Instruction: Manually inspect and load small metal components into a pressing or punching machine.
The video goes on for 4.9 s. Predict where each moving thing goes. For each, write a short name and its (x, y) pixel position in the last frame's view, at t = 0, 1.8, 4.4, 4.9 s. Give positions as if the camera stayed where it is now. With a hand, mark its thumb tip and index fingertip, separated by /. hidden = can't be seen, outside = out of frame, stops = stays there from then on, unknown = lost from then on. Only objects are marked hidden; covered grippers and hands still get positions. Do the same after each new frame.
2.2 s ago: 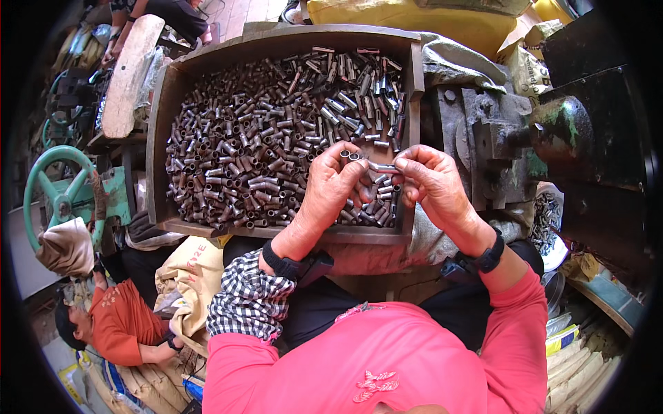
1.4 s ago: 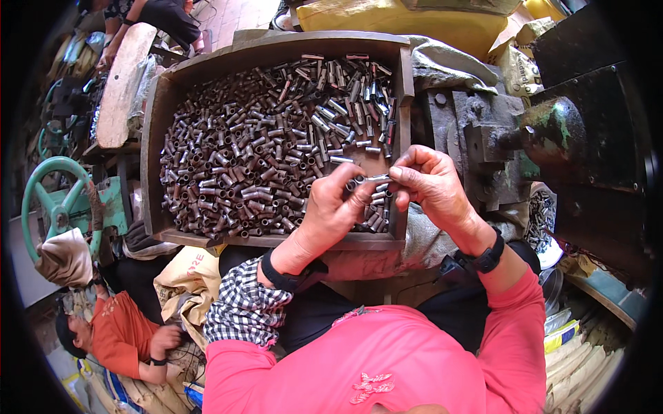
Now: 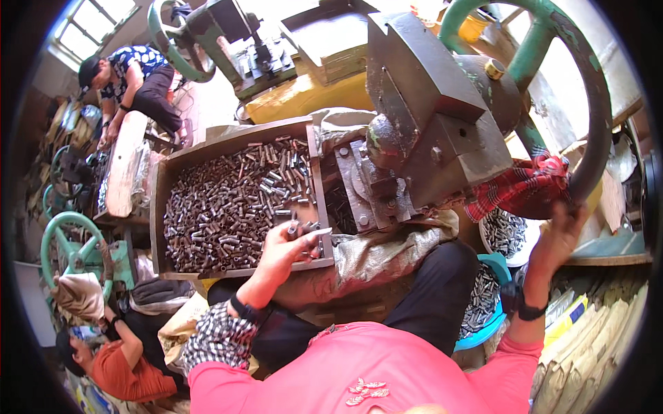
handful of small metal tubes: (302, 230) (357, 176) (362, 178) (362, 180)
green press handwheel: (539, 88) (556, 81) hidden (547, 111)
red plaid cloth: (521, 189) (553, 149) hidden (571, 176)
left hand: (314, 235)/(311, 234) (364, 178)/(363, 177) (359, 178)/(363, 175) (367, 180)/(363, 178)
right hand: (560, 202)/(575, 190) (593, 119)/(590, 88) unknown

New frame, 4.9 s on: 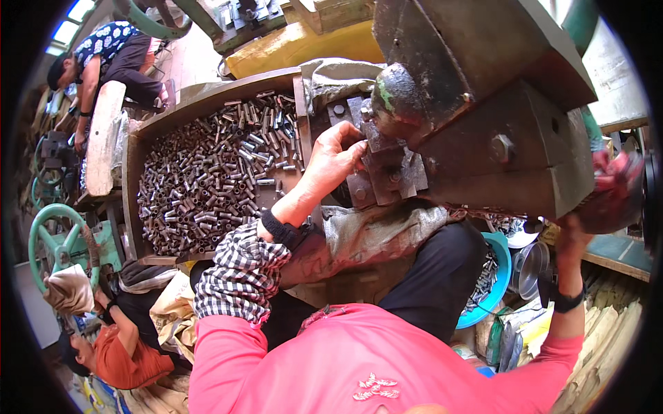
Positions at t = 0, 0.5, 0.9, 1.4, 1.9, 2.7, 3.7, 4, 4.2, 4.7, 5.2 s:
red plaid cloth: (611, 191) (564, 211) (564, 211) (564, 211) (564, 211) (564, 211) hidden hidden hidden hidden hidden
handful of small metal tubes: hidden hidden hidden hidden (267, 225) (282, 230) (232, 198) (256, 208) (259, 205) (265, 197) (272, 189)
small metal pin: hidden hidden hidden hidden hidden hidden hidden hidden (280, 177) (291, 185) (284, 191)
left hand: (366, 145)/(362, 143) (262, 198)/(261, 183) (274, 218)/(272, 206) (272, 212)/(266, 201) (259, 219)/(268, 215) (271, 223)/(278, 224) (230, 195)/(238, 184) (263, 208)/(260, 196) (269, 201)/(268, 187) (279, 199)/(275, 191) (269, 192)/(275, 186)
right hand: (594, 191)/(603, 162) (604, 221)/(609, 194) (289, 186)/(285, 180) (290, 189)/(295, 179) (292, 208)/(294, 206) (297, 224)/(301, 221) (275, 155)/(277, 151) (287, 185)/(289, 175) (286, 183)/(291, 171) (302, 186)/(303, 180) (293, 184)/(295, 185)

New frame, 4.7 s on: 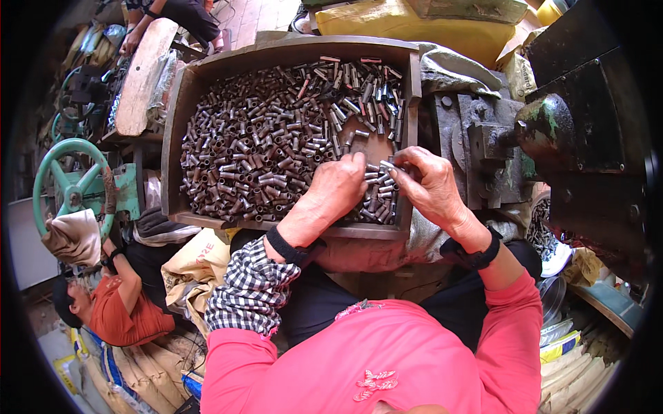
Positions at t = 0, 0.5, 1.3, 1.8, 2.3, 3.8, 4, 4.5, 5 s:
handful of small metal tubes: (353, 173) (364, 166) (358, 156) (362, 162) (386, 168) hidden (362, 164) stops
left hand: (357, 177)/(356, 168) (360, 168)/(367, 162) (363, 162)/(368, 157) (369, 168)/(373, 159) (379, 188)/(388, 162) (352, 169)/(349, 162) (368, 170)/(366, 161) (367, 166)/(369, 157) (372, 170)/(372, 161)
right hand: (401, 171)/(403, 165) (394, 167)/(393, 167) (409, 152)/(409, 152) (402, 160)/(402, 160) (392, 172)/(394, 171) (393, 172)/(398, 166) (395, 172)/(398, 167) (402, 162)/(396, 165) (404, 164)/(397, 166)

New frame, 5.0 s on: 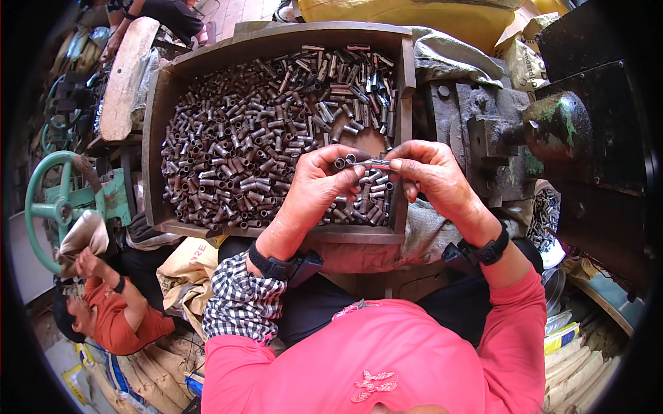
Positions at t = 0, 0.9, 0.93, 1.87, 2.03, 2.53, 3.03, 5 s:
handful of small metal tubes: (350, 160) (365, 172) (365, 170) (440, 136) (438, 117) (452, 135) (460, 131) (448, 133)
left hand: (362, 171)/(362, 159) (377, 185)/(377, 178) (374, 181)/(375, 175) (445, 146)/(442, 139) (441, 126)/(438, 121) (454, 141)/(451, 138) (472, 141)/(468, 133) (450, 141)/(446, 131)
right hand: (397, 163)/(389, 165) (395, 175)/(394, 174) (393, 174)/(393, 173) (619, 246)/(631, 232) (625, 249)/(636, 239) unknown

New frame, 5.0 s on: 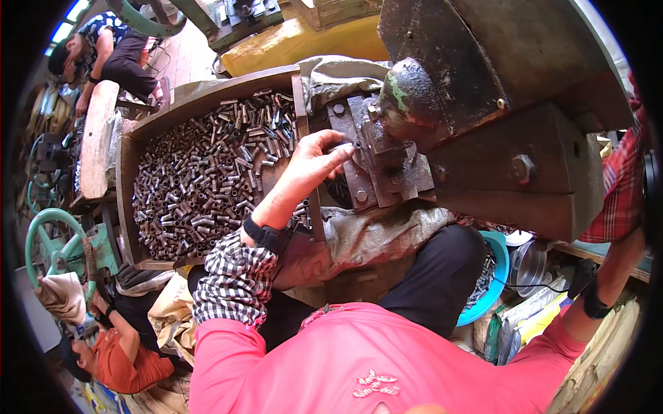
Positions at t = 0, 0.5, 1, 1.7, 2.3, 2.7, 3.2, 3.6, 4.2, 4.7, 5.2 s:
red plaid cloth: (622, 181) hidden hidden (610, 193) hidden hidden hidden hidden hidden hidden hidden
handful of small metal tubes: (347, 145) (355, 145) (361, 143) hidden hidden hidden hidden hidden hidden hidden hidden
left hand: (349, 151)/(348, 143) (355, 149)/(356, 141) (363, 146)/(362, 141) (294, 192)/(294, 177) (292, 227)/(288, 217) (293, 226)/(291, 215) (283, 219)/(279, 208) (280, 216)/(279, 209) (275, 193)/(281, 188) (269, 190)/(276, 186) (268, 187)/(275, 187)

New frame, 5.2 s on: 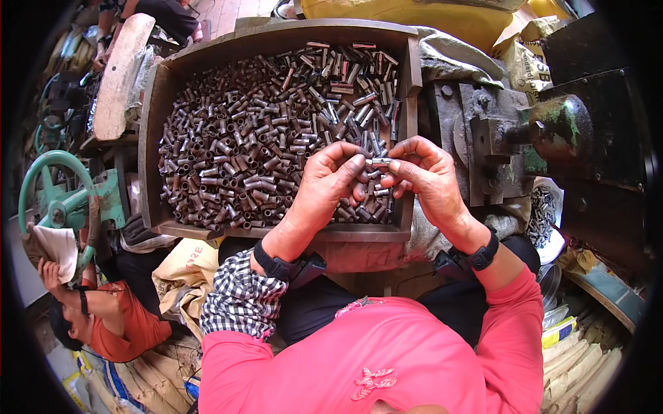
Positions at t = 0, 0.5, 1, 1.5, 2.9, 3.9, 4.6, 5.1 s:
handful of small metal tubes: (375, 162) (376, 163) (381, 204) (330, 153) (359, 162) (373, 174) (360, 158) (380, 183)
left hand: (359, 157)/(364, 158) (360, 156)/(364, 159) (388, 217)/(391, 191) (335, 162)/(343, 152) (366, 169)/(365, 163) (373, 177)/(377, 176) (359, 161)/(362, 157) (379, 192)/(382, 173)
right hand: (397, 161)/(394, 157) (397, 163)/(393, 158) (395, 199)/(377, 175) (376, 151)/(370, 143) (394, 156)/(395, 157) (394, 159)/(392, 151) (391, 171)/(385, 168) (395, 175)/(395, 169)

